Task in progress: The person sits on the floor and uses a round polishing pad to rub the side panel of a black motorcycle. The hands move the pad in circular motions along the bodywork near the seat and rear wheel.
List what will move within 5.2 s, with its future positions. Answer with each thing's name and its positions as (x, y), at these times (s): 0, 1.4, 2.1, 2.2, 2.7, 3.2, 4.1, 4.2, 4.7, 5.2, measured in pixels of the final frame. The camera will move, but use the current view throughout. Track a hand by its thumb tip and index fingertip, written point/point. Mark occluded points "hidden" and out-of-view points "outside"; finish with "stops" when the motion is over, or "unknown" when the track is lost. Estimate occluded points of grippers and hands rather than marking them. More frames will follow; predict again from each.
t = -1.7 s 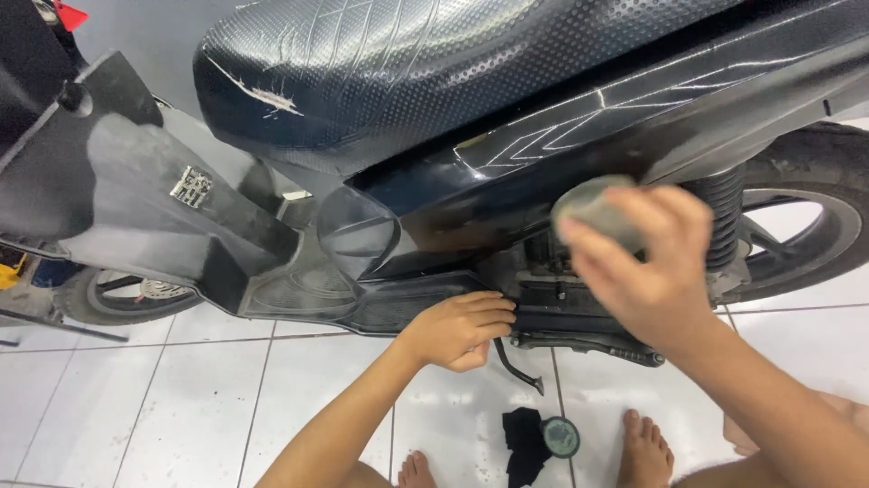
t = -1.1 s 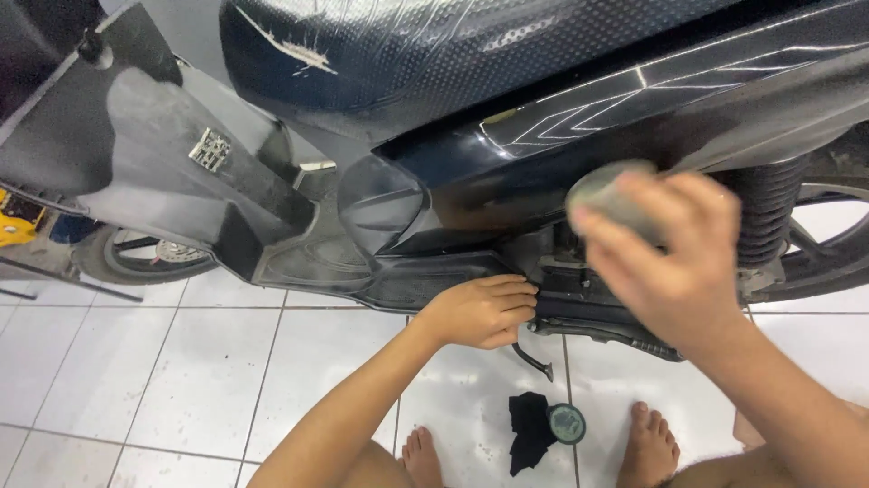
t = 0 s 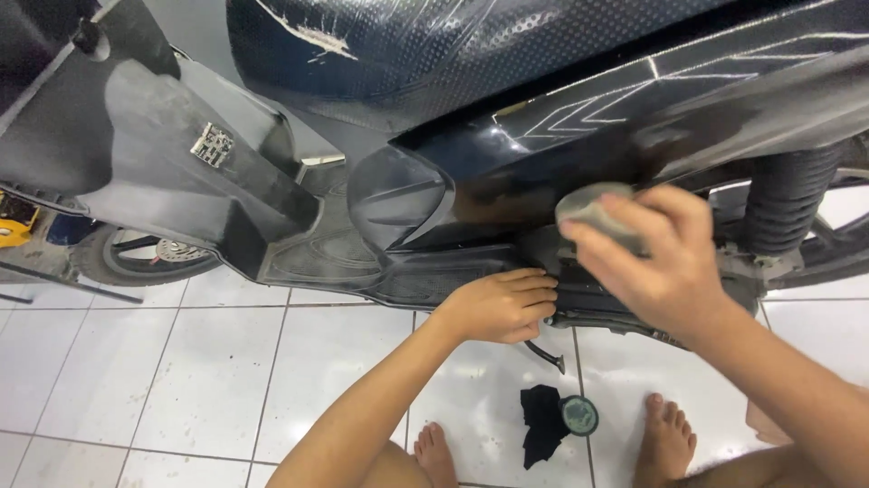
round grey-yellow polishing pad: (603, 220) (558, 227) (536, 230) (541, 230) (511, 230) (516, 216) (511, 236) (518, 240) (528, 238) (516, 248)
left hand: (539, 315)/(547, 310) (464, 311)/(455, 274) (477, 315)/(453, 276) stops
right hand: (576, 229)/(570, 223) (536, 236)/(531, 235) (526, 235)/(509, 236) (534, 243)/(521, 240) (495, 233)/(486, 237) (497, 225)/(490, 224) (495, 243)/(493, 242) (501, 240)/(500, 250) (511, 242)/(508, 247) (514, 252)/(502, 253)

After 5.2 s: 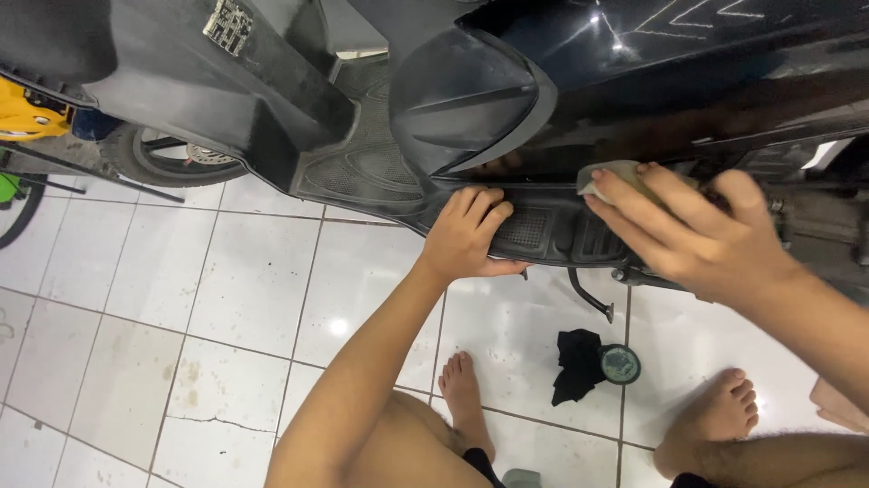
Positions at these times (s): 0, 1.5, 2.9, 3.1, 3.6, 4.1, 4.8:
round grey-yellow polishing pad: (619, 187) (561, 178) (559, 176) (540, 184) (523, 181) (511, 183) (475, 182)
left hand: (534, 262)/(508, 210) (473, 255)/(437, 193) (426, 234)/(400, 171) (421, 230)/(403, 171) (415, 218)/(404, 170) stops
right hand: (616, 193)/(597, 192) (555, 182)/(545, 187) (540, 185)/(547, 193) (530, 192)/(532, 201) (514, 188)/(516, 201) (514, 189)/(530, 213) (488, 188)/(492, 205)

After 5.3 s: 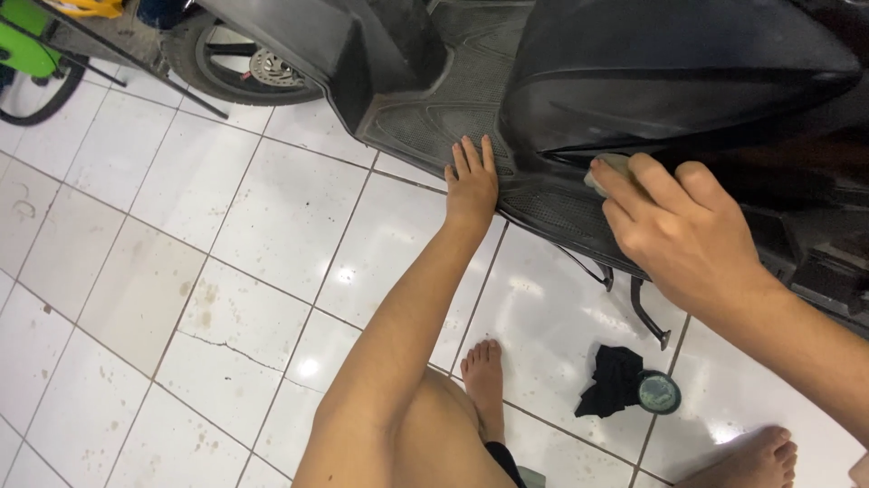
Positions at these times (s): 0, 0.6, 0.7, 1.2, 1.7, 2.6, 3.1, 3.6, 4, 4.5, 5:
round grey-yellow polishing pad: (615, 176) (597, 171) (585, 168) (605, 167) (604, 170) (662, 166) (701, 171) (764, 176) (780, 174) outside outside
right hand: (636, 190)/(628, 205) (623, 182)/(616, 209) (602, 173)/(599, 206) (597, 159)/(595, 179) (610, 180)/(585, 163) (663, 168)/(633, 164) (687, 179)/(668, 165) (746, 160)/(726, 156) (747, 167)/(736, 155) (815, 179)/(864, 130) outside

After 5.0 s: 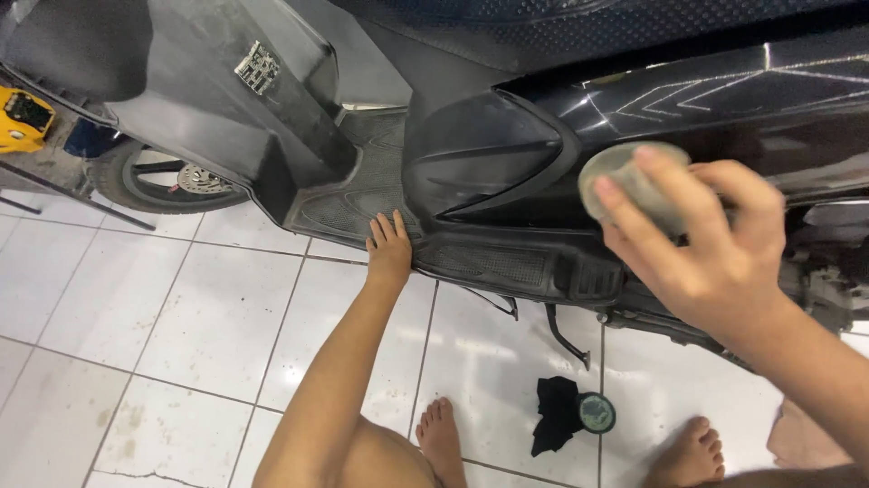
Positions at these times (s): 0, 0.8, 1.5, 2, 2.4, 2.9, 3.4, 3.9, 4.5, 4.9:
round grey-yellow polishing pad: (635, 190) (651, 188) (651, 202) (721, 177) (723, 188) (798, 176) (809, 173) (802, 194) (842, 189) outside
left hand: (397, 264)/(395, 214) (427, 271)/(394, 216) (451, 292)/(402, 213) (437, 280)/(403, 215) (433, 278)/(404, 214) (432, 278)/(403, 216) (432, 278)/(400, 214) (428, 276)/(399, 214) stops
right hand: (610, 194)/(606, 183) (636, 182)/(619, 184) (623, 212)/(621, 205) (684, 187)/(705, 175) (679, 200)/(692, 185) (753, 180)/(777, 163) (754, 199)/(798, 171) (765, 203)/(778, 187) (807, 193)/(814, 180) (847, 171)/outside

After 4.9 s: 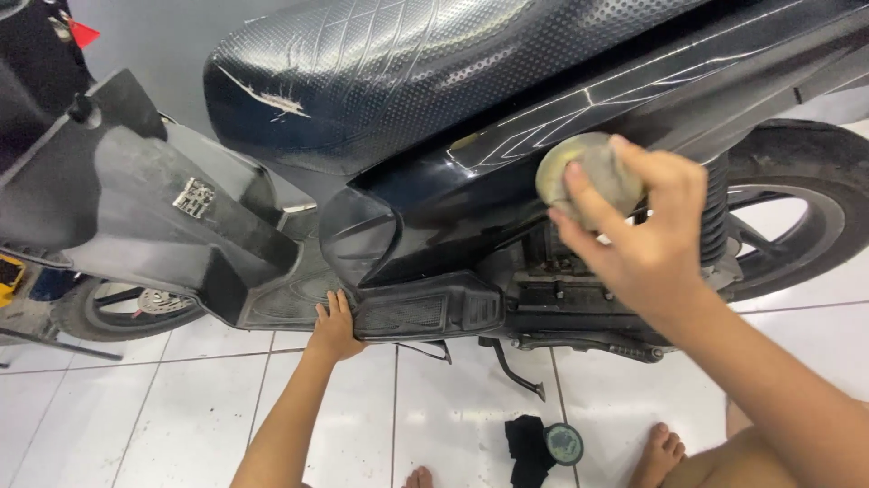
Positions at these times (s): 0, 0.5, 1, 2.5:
round grey-yellow polishing pad: (588, 180) (614, 164) (583, 191) (717, 119)
right hand: (560, 195)/(574, 173) (578, 178)/(608, 145) (555, 213)/(565, 182) (670, 133)/(714, 95)

